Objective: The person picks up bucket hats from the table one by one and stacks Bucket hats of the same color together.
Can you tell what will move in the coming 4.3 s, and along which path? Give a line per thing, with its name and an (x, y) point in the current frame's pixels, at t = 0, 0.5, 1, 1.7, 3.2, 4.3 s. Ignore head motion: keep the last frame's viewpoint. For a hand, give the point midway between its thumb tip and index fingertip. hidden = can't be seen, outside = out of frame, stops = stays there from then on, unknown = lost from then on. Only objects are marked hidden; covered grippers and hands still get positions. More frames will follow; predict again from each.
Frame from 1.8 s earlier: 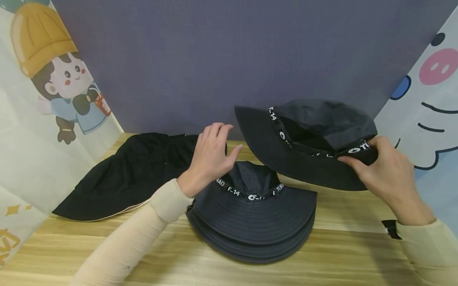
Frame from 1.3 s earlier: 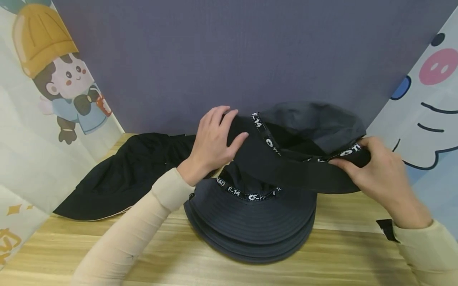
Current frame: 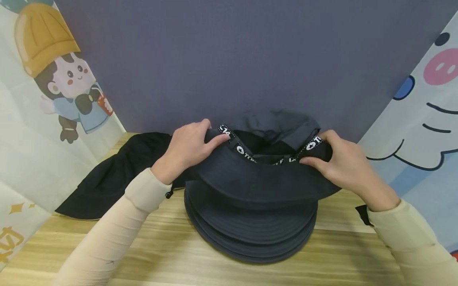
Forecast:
gray bucket hat with lettered band: (265, 161) (261, 171) (260, 182) (257, 195) (253, 200) (254, 200)
left hand: (218, 138) (215, 147) (215, 159) (215, 174) (215, 186) (226, 185)
right hand: (313, 154) (305, 159) (298, 168) (293, 182) (286, 192) (286, 198)

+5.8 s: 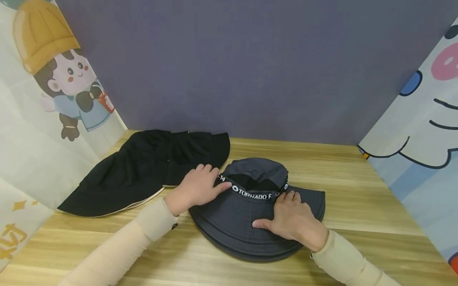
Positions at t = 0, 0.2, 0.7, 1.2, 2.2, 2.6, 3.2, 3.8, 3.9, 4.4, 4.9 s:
gray bucket hat with lettered band: (255, 200) (255, 200) (261, 198) (268, 194) (284, 187) (291, 184) (303, 178) (312, 173) (314, 172) (319, 166) (322, 161)
stack of gray bucket hats: (255, 251) (255, 251) (259, 247) (265, 242) (280, 231) (287, 227) (300, 219) (309, 211) (310, 210) (315, 203) (319, 196)
black bucket hat with beige trim: (195, 153) (195, 153) (195, 153) (195, 156) (196, 158) (195, 159) (196, 160) (197, 162) (197, 162) (198, 162) (202, 162)
left hand: (224, 182) (214, 175) (189, 157) (176, 160) (176, 160) (176, 159) (176, 159) (176, 161) (176, 161) (179, 161) (181, 161)
right hand: (273, 209) (273, 209) (278, 207) (285, 205) (301, 199) (307, 197) (319, 190) (328, 185) (329, 184) (331, 178) (332, 174)

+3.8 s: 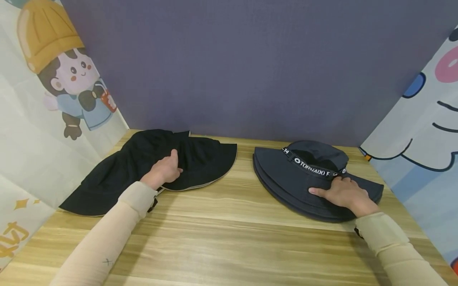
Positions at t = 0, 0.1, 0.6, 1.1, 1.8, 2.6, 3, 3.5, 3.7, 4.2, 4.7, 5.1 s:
gray bucket hat with lettered band: (315, 174) (316, 173) (321, 168) (324, 163) (328, 161) stops
stack of gray bucket hats: (312, 213) (313, 211) (318, 205) (322, 197) (312, 190) (327, 196) stops
black bucket hat with beige trim: (200, 162) (200, 162) (200, 163) (205, 162) (206, 166) (211, 170) (217, 173) (221, 176) (226, 180) (231, 184) (236, 189) (239, 194)
left hand: (178, 161) (178, 161) (181, 161) (183, 162) (184, 163) (191, 164) (196, 166) (203, 170) (206, 172) (210, 171) (215, 174) (217, 178)
right hand: (330, 186) (331, 186) (334, 180) (335, 175) (327, 172) (286, 168) (275, 167) (262, 173) (259, 175) (261, 182) (269, 185) (275, 190)

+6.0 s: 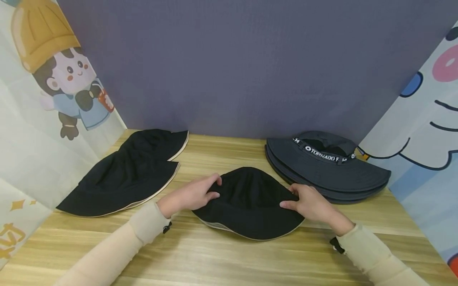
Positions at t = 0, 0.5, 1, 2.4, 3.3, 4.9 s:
black bucket hat with beige trim: (248, 203) (251, 208) (253, 214) (250, 214) stops
left hand: (222, 191) (221, 200) (222, 208) (238, 220) (234, 213) (167, 161)
right hand: (285, 199) (289, 210) (289, 216) (266, 223) stops

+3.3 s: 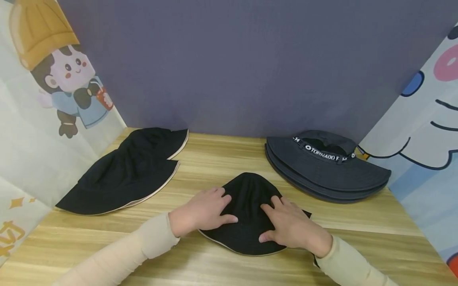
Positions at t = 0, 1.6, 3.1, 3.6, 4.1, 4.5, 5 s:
black bucket hat with beige trim: (119, 180) (119, 180) hidden hidden (129, 176) (140, 173) (152, 172)
left hand: (234, 212) (167, 159) unknown

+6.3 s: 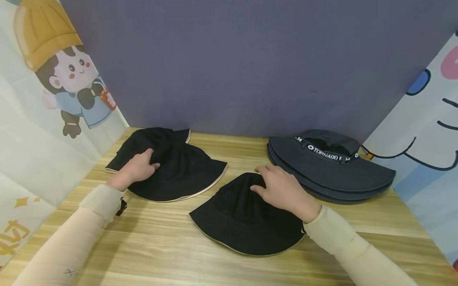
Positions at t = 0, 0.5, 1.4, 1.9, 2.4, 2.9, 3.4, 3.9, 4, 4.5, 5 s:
black bucket hat with beige trim: (177, 171) (185, 171) (190, 172) (191, 171) (192, 170) (192, 164) (194, 157) (200, 156) (202, 157) (213, 162) (222, 168)
left hand: (156, 158) (164, 158) (168, 159) (171, 159) (170, 158) (167, 150) (168, 144) (174, 141) (176, 141) (186, 146) (196, 152)
right hand: (255, 180) (249, 161) (244, 154) (229, 161) (227, 162) (226, 157) (225, 149) (230, 148) (231, 148) (240, 157) (251, 162)

